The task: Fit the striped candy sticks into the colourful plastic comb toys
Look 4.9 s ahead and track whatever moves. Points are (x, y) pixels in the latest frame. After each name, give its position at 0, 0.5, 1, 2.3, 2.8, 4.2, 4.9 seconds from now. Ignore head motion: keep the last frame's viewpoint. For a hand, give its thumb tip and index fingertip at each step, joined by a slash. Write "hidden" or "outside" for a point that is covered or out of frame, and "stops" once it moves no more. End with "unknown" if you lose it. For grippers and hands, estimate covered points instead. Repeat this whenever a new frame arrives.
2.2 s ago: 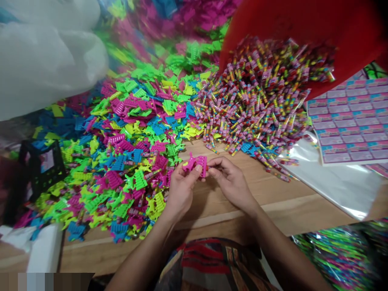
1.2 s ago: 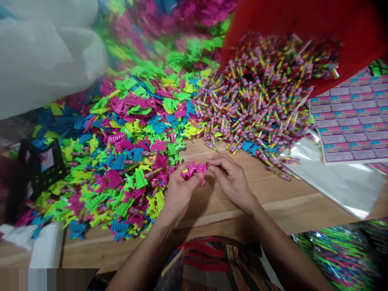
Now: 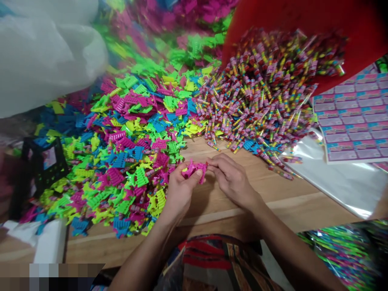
pink plastic comb toy: (196, 170) (197, 170) (214, 183) (223, 191) (224, 190) (227, 191) (226, 193)
striped candy stick: (208, 165) (208, 166) (228, 182) (231, 189) (233, 189) stops
left hand: (206, 170)/(200, 166) (206, 170)/(201, 165) (220, 186)/(219, 184) (218, 191)/(221, 193) (217, 191)/(222, 194) stops
right hand: (212, 168)/(204, 167) (213, 168)/(207, 168) (223, 185)/(220, 178) (225, 192)/(222, 191) (227, 192)/(222, 190) (228, 195)/(226, 191) (227, 198)/(227, 193)

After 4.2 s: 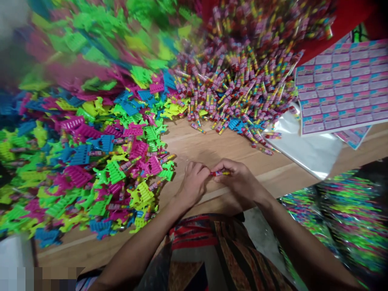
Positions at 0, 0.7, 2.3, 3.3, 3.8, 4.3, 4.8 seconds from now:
blue plastic comb toy: hidden hidden hidden (185, 146) (185, 150) (180, 159) (173, 160)
striped candy stick: hidden hidden (227, 160) (200, 148) (200, 153) (196, 159) (188, 160)
left hand: (204, 175)/(209, 178) (204, 176)/(211, 178) (155, 111)/(155, 107) (194, 150)/(184, 143) (196, 151)/(187, 148) (190, 158)/(184, 154) (185, 159)/(177, 157)
right hand: (215, 177)/(213, 174) (214, 181)/(214, 176) (229, 156)/(220, 155) (198, 152)/(194, 147) (200, 155)/(195, 156) (196, 159)/(190, 161) (191, 162)/(188, 164)

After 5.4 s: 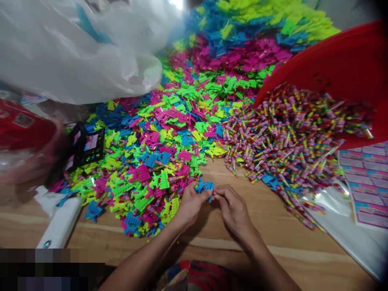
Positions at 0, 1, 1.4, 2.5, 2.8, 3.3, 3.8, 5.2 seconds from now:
blue plastic comb toy: (205, 187) (211, 193) (212, 195) (210, 197) (211, 199) (211, 197) (210, 200) (213, 199)
striped candy stick: (215, 192) (225, 190) (225, 191) (222, 197) (225, 198) (222, 193) hidden hidden
left hand: (215, 190)/(207, 188) (220, 194)/(214, 186) (221, 195)/(216, 189) (221, 196)/(217, 194) (220, 197)/(217, 197) (218, 191)/(212, 189) (217, 191)/(210, 191) (222, 195)/(213, 190)
right hand: (217, 195)/(212, 196) (226, 192)/(221, 187) (224, 192)/(219, 189) (220, 201)/(222, 202) (221, 201)/(225, 203) (213, 215)/(218, 195) (212, 215)/(216, 197) (216, 215)/(216, 196)

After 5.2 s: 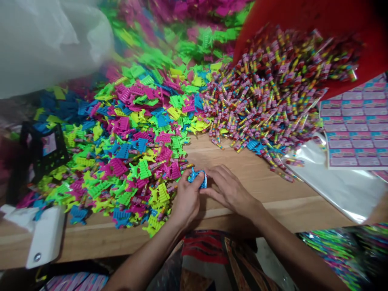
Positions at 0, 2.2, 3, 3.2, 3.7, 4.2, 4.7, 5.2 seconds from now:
yellow plastic comb toy: hidden (198, 146) (199, 158) (201, 163) (184, 165) (167, 166) (149, 166) (129, 167)
striped candy stick: hidden (214, 149) (212, 160) (213, 165) (198, 172) hidden hidden hidden
left hand: (205, 172)/(198, 168) (202, 148)/(197, 147) (210, 161)/(204, 152) (213, 166)/(207, 157) (194, 170)/(187, 167) (181, 135)/(179, 130) (190, 115)/(194, 102) (213, 140)/(199, 129)
right hand: (202, 192)/(201, 174) (213, 154)/(206, 147) (213, 160)/(205, 156) (215, 166)/(212, 165) (208, 175)/(201, 172) (210, 149)/(203, 155) (217, 164)/(204, 162) (213, 156)/(208, 154)

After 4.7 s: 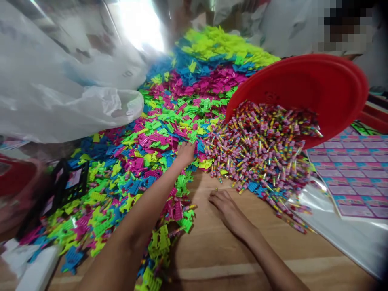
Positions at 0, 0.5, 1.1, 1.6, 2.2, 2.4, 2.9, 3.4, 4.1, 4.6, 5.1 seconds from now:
yellow plastic comb toy: (158, 205) (142, 205) stops
pink plastic comb toy: hidden (199, 170) (206, 189) (206, 197) (209, 201) (212, 204) (184, 202) (165, 203) stops
striped candy stick: hidden (211, 194) (219, 193) (217, 199) (218, 204) (220, 205) (195, 207) hidden hidden hidden hidden
green plastic comb toy: hidden hidden hidden hidden hidden hidden hidden (178, 166) (197, 179) (211, 196) (206, 199)
striped candy stick: hidden hidden hidden hidden hidden hidden hidden hidden (223, 189) (221, 191) (218, 196)
left hand: (194, 157)/(197, 147) (212, 181)/(201, 170) (214, 191)/(210, 188) (213, 198)/(208, 192) (216, 203)/(211, 198) (217, 207)/(214, 201) (188, 206)/(182, 195) (182, 167)/(181, 165) (202, 186)/(199, 169) (214, 198)/(207, 186) (212, 199)/(207, 189)
right hand: (219, 205)/(206, 203) (213, 197)/(209, 195) (218, 193)/(214, 189) (216, 199)/(211, 196) (219, 204)/(215, 204) (221, 205)/(216, 206) (218, 209)/(212, 204) (238, 192)/(231, 194) (224, 191)/(219, 190) (217, 195)/(217, 191) (219, 199)/(214, 194)

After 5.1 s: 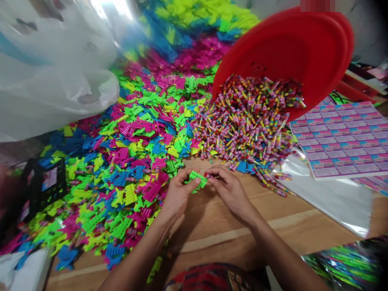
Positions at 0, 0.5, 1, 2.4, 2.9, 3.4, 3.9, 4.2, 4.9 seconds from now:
striped candy stick: (209, 175) (206, 181) (206, 185) hidden hidden hidden hidden hidden hidden
green plastic comb toy: hidden hidden hidden (184, 139) (181, 135) (190, 149) (194, 166) (190, 167) (195, 174)
striped candy stick: hidden hidden hidden hidden hidden hidden (208, 164) (204, 168) (206, 175)
left hand: (204, 179)/(198, 170) (203, 182)/(194, 178) (203, 184)/(197, 182) (179, 146)/(183, 138) (181, 152)/(186, 141) (190, 149)/(186, 144) (199, 166)/(190, 162) (198, 168)/(194, 162) (202, 173)/(200, 167)
right hand: (210, 178)/(205, 175) (207, 183)/(200, 180) (206, 188)/(204, 187) (218, 172)/(204, 163) (215, 173)/(207, 165) unknown

